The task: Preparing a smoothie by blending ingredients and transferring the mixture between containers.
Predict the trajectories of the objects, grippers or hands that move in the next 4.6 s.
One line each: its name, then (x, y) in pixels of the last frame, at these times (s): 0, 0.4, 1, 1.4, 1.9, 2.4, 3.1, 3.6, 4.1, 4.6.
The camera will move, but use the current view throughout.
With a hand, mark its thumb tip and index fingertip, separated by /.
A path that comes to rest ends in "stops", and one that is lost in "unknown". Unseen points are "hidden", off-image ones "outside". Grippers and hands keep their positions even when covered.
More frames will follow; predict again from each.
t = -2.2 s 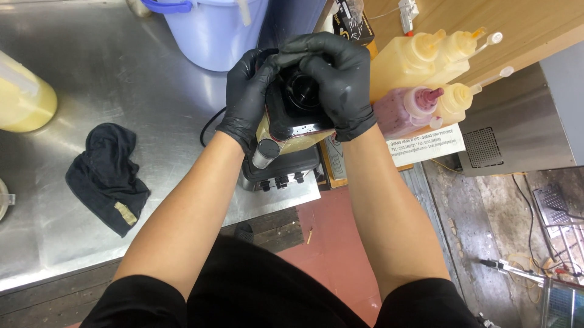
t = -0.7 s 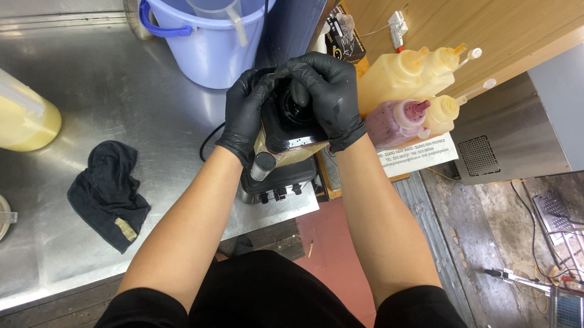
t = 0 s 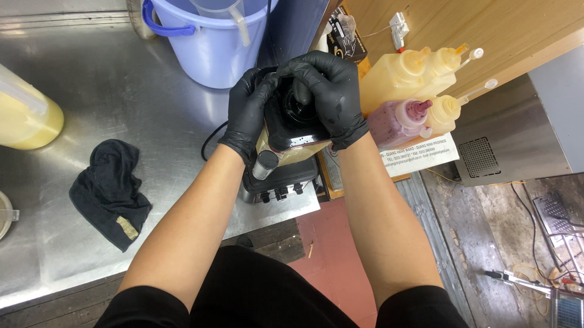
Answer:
black blender lid with red rim: (297, 109) (297, 110) (278, 112) (278, 113) (278, 116) (278, 117) (275, 114) (269, 105) stops
black blender tamper: (301, 95) (301, 95) (287, 96) (293, 93) (291, 96) (292, 97) (292, 91) hidden hidden hidden
left hand: (272, 79)/(278, 73) (271, 80)/(276, 70) (253, 76)/(259, 65) (254, 77)/(258, 67) (253, 78)/(258, 68) (253, 81)/(257, 70) (245, 80)/(249, 70) (257, 80)/(264, 70) (263, 76)/(271, 69) (259, 74)/(267, 67)
right hand: (297, 66)/(289, 71) (296, 66)/(287, 70) (278, 62)/(270, 59) (280, 65)/(272, 59) (277, 68)/(271, 61) (280, 71)/(273, 62) (275, 70)/(268, 66) (286, 62)/(293, 48) (289, 63)/(298, 44) (287, 62)/(295, 40)

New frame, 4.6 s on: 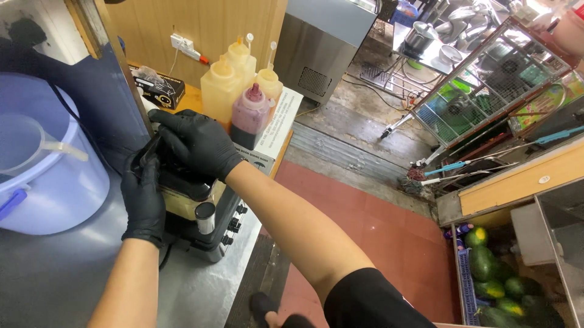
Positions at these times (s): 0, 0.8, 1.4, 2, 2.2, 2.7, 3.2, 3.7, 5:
black blender lid with red rim: (179, 169) (177, 162) (195, 176) (199, 171) (198, 170) (200, 166) stops
black blender tamper: hidden hidden (187, 159) (196, 158) (194, 156) (195, 152) (194, 150) stops
left hand: (152, 160)/(150, 150) (151, 157)/(146, 144) (159, 171)/(154, 158) (161, 171)/(158, 158) (161, 170)/(157, 156) (164, 166)/(160, 152) (162, 164)/(160, 151) stops
right hand: (164, 133)/(154, 115) (164, 125)/(156, 107) (173, 148)/(160, 137) (189, 152)/(171, 142) (190, 150)/(171, 140) (194, 146)/(175, 139) (194, 145)/(175, 136) stops

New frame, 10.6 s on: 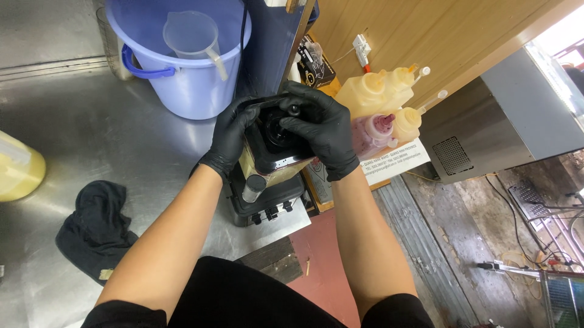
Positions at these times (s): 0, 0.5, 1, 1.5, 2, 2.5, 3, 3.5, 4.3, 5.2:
right hand: (285, 124)/(289, 88) (283, 128)/(290, 79) (282, 128)/(291, 79) (288, 124)/(289, 81) (286, 125)/(287, 86) (287, 123)/(286, 88) (286, 122)/(284, 91) (286, 123)/(285, 92) (287, 122)/(285, 92) (288, 120)/(285, 100)

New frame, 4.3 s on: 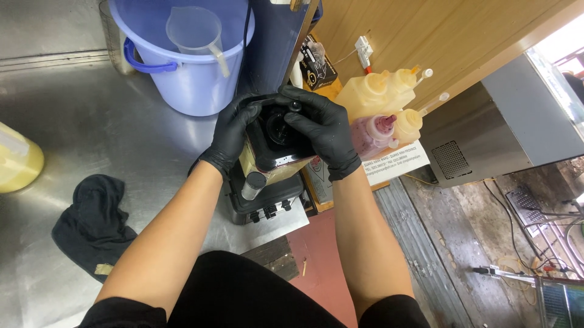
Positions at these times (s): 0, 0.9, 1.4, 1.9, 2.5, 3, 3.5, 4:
black blender tamper: (287, 116) (289, 115) (289, 116) (289, 115) (288, 114) (286, 120) (283, 126) (280, 131)
right hand: (288, 120)/(287, 90) (290, 118)/(287, 98) (289, 119)/(286, 100) (290, 118)/(287, 101) (290, 117)/(288, 100) (284, 95)/(278, 97) (285, 100)/(282, 107) (280, 110)/(276, 113)

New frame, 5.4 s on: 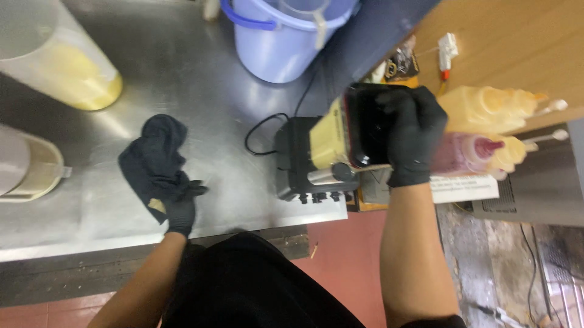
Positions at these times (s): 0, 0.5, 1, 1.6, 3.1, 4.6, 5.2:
clear blender jar with steel handle: (333, 141) (333, 141) (333, 141) (368, 148) (1, 130) outside outside
black blender lid with red rim: (376, 125) hidden hidden (401, 116) outside outside outside
black blender tamper: (388, 114) hidden hidden (432, 99) outside outside outside
left hand: (194, 190)/(199, 185) (30, 194)/(43, 192) (98, 187)/(105, 183) (405, 142)/(427, 118) outside outside outside

